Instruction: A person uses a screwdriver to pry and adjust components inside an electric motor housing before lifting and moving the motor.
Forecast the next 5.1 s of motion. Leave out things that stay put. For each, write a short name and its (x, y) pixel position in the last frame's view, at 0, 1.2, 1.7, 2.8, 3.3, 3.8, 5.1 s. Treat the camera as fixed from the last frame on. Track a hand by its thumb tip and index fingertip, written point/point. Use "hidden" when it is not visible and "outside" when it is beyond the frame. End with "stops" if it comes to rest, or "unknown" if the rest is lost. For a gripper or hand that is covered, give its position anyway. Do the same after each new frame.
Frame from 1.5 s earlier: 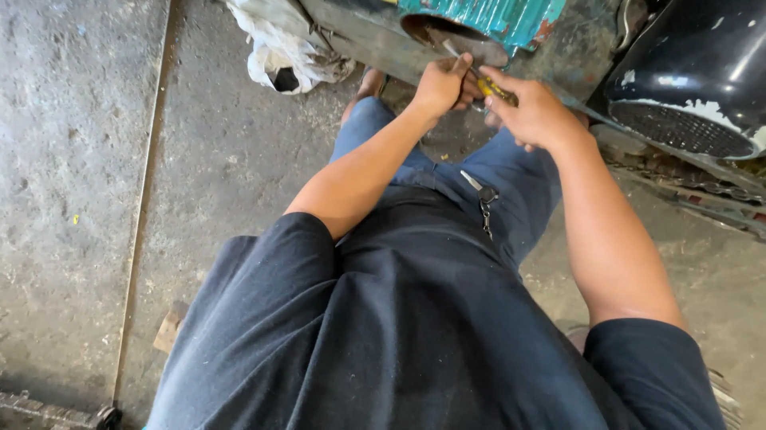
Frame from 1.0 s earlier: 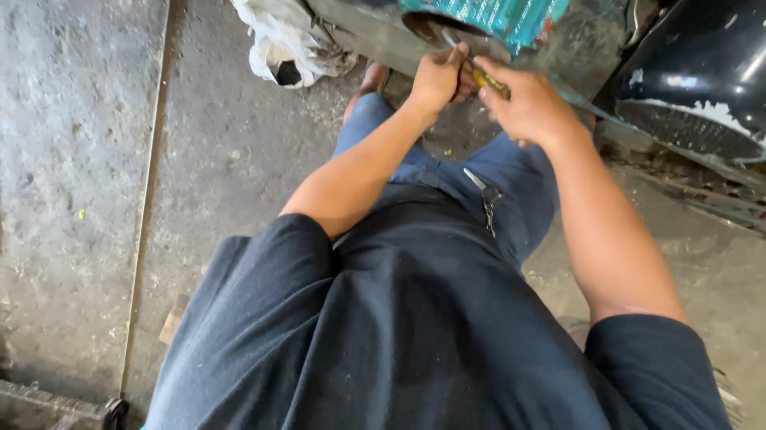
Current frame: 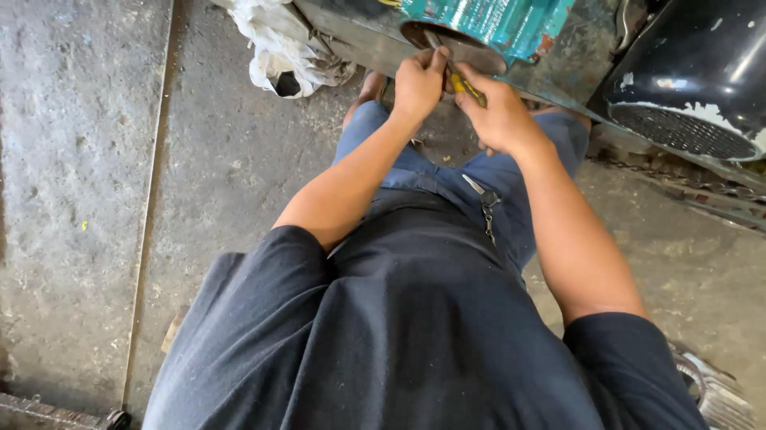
yellow-handled screwdriver: (454, 74) (457, 85) (463, 96) (464, 82) (454, 76) (457, 74) (447, 76)
left hand: (443, 48)/(441, 81) (452, 58)/(454, 86) (458, 67)/(459, 95) (454, 62)/(462, 80) (440, 55)/(449, 77) (443, 49)/(456, 81) (437, 51)/(442, 79)
right hand: (461, 95)/(460, 60) (464, 108)/(460, 73) (471, 120)/(469, 84) (476, 106)/(464, 70) (462, 96)/(453, 63) (467, 97)/(458, 62) (455, 98)/(454, 64)

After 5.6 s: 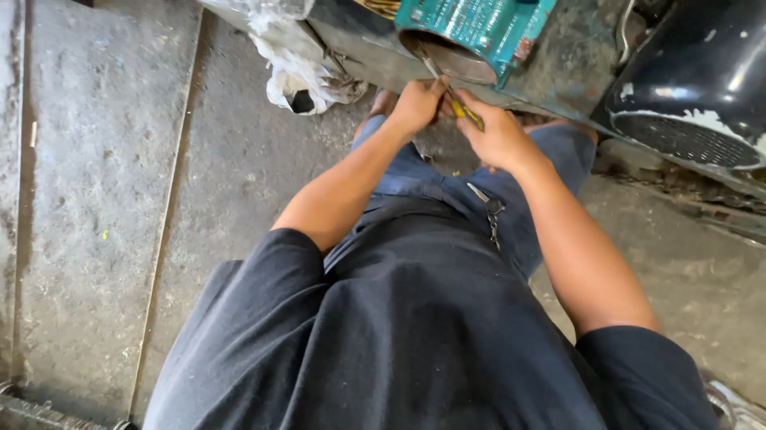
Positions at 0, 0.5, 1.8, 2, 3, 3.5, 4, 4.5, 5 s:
yellow-handled screwdriver: (452, 98) (446, 91) (453, 82) (455, 89) (449, 88) (449, 95) (442, 81) (431, 74) (442, 97)
left hand: (447, 75)/(447, 105) (442, 65)/(429, 92) (444, 62)/(446, 89) (443, 67)/(451, 86) (440, 65)/(439, 97) (442, 72)/(438, 100) (432, 59)/(427, 85) (423, 47)/(421, 70) (439, 74)/(440, 95)
right hand: (461, 119)/(457, 88) (451, 112)/(452, 79) (461, 108)/(455, 74) (465, 112)/(457, 77) (454, 110)/(450, 76) (455, 116)/(450, 84) (446, 100)/(446, 67) (429, 91)/(430, 56) (441, 116)/(447, 83)

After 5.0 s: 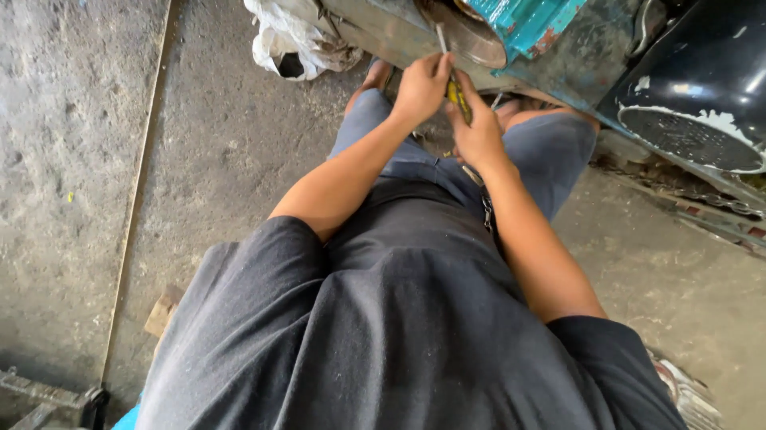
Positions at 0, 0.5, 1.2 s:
yellow-handled screwdriver: (451, 81) (471, 108) (491, 153)
left hand: (450, 57)/(448, 79) (441, 57)/(441, 47) (377, 126)/(359, 113)
right hand: (450, 102)/(459, 67) (468, 128)/(475, 93) (490, 183)/(499, 146)

